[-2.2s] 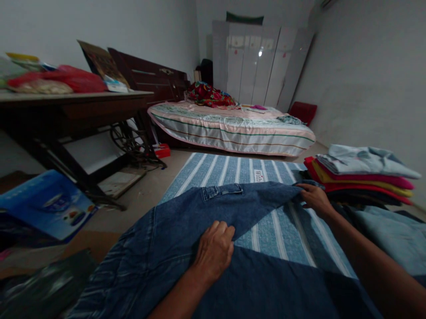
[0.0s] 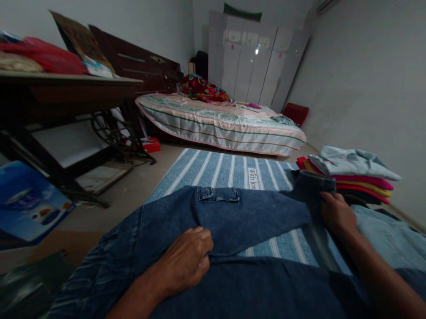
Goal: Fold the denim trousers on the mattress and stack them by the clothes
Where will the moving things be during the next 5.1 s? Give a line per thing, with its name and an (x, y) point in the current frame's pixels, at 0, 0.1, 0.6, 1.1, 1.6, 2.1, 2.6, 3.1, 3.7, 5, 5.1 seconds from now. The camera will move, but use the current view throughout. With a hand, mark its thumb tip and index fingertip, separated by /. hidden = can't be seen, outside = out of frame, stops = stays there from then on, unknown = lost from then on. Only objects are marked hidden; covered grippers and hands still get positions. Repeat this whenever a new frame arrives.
dark blue denim cargo trousers: (220, 266) (219, 268) (217, 271) (212, 269) (210, 267) (210, 265) (213, 267) (213, 267) (217, 263) (228, 255) (228, 255)
left hand: (202, 259)/(204, 263) (201, 261)/(203, 263) (200, 265)/(203, 266) (183, 203)/(183, 209) (178, 204)/(177, 206) (177, 198)/(171, 202) (165, 198)/(158, 205) (174, 200)/(174, 196) (207, 199)/(209, 193) (232, 202)/(235, 201) (232, 202)/(236, 201)
right hand: (326, 202)/(320, 195) (329, 210)/(325, 208) (308, 207)/(310, 202) (226, 224)/(220, 216) (190, 264)/(191, 233) (191, 261)/(191, 231) (191, 260)/(192, 229) (190, 264)/(191, 232) (192, 256)/(191, 233) (237, 203)/(236, 202) (237, 203)/(236, 201)

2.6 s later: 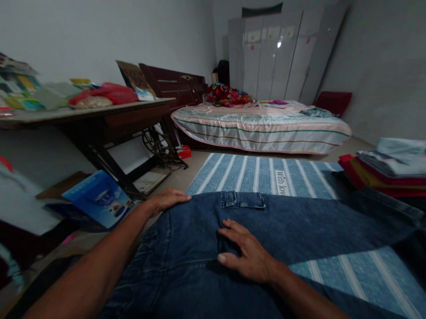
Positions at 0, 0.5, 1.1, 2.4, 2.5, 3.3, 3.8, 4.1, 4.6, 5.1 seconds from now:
dark blue denim cargo trousers: (240, 273) (240, 273) (244, 269) (256, 262) stops
left hand: (193, 199)/(188, 205) (201, 201)/(201, 197) (231, 200)/(234, 194) (258, 205)/(261, 204) (258, 205)/(262, 204) (258, 205)/(259, 208) stops
right hand: (217, 263)/(218, 231) (216, 266)/(217, 234) (217, 259)/(217, 234) (263, 206)/(262, 205) (263, 206)/(262, 204) (264, 206)/(260, 202) (263, 206)/(259, 206) (264, 205)/(260, 207) (265, 207)/(260, 209) (267, 209)/(261, 210)

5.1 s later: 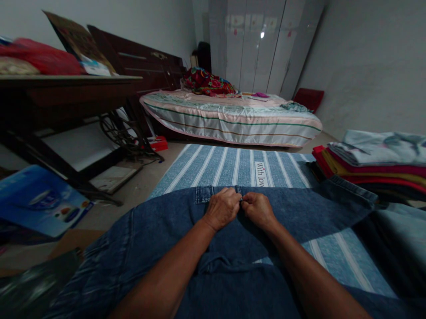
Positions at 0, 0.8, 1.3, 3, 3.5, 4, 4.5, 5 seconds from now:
left hand: (237, 203)/(238, 203) (238, 203)/(239, 205) (238, 203)/(238, 206) (237, 201)/(240, 191) stops
right hand: (245, 204)/(239, 205) (244, 203)/(243, 204) (244, 203)/(241, 201) (242, 202)/(237, 197) (240, 198)/(237, 193) (240, 199)/(238, 192) (240, 198)/(239, 188) (244, 202)/(243, 192)

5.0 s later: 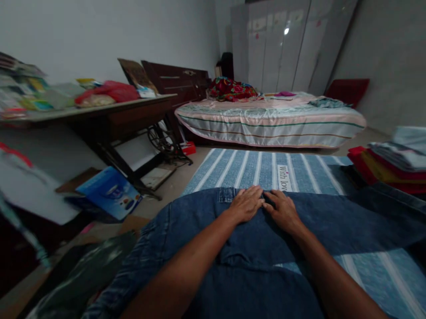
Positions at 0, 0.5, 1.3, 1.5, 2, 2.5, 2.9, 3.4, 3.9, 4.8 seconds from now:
dark blue denim cargo trousers: (256, 264) (259, 266) (258, 265) (257, 263) (253, 258) (256, 256) (255, 255) (253, 253) stops
right hand: (265, 203)/(264, 194) (266, 205)/(264, 197) (270, 204)/(264, 195) (271, 203)/(265, 195) (268, 202)/(265, 191) (270, 205)/(271, 194) (268, 202)/(265, 194) (275, 190)/(274, 191) unknown

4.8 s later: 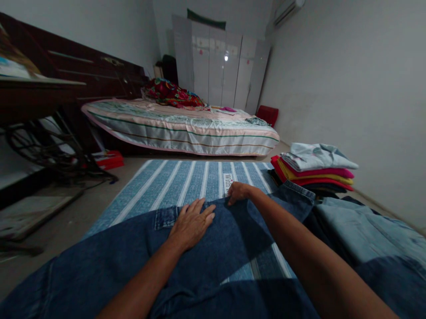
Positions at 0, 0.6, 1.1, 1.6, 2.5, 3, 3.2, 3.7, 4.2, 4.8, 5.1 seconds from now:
dark blue denim cargo trousers: (201, 285) (201, 286) (202, 287) (201, 287) (214, 287) (220, 291) stops
left hand: (211, 216)/(214, 207) (211, 216)/(214, 207) (212, 216)/(214, 207) (211, 216)/(213, 206) (215, 218)/(215, 206) (212, 217)/(207, 210) (182, 253)/(183, 237) unknown
right hand: (230, 206)/(232, 203) (233, 205)/(233, 201) (255, 199)/(258, 197) (254, 206)/(252, 203) (255, 223)/(260, 208) (255, 229)/(258, 217) (259, 261)/(256, 243) outside outside outside outside/(339, 310)

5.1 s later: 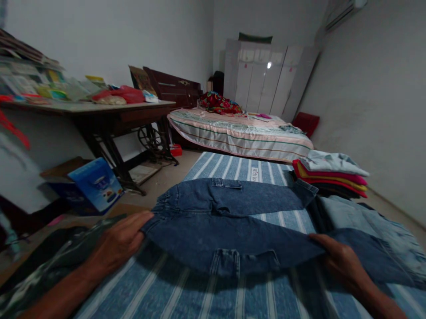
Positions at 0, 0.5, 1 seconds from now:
dark blue denim cargo trousers: (240, 223) (236, 196) (238, 193)
left hand: (140, 232)/(157, 215) (160, 178)/(164, 172) (173, 171)/(176, 165)
right hand: (326, 257)/(306, 238) (307, 191)/(297, 185) (291, 192)/(281, 184)

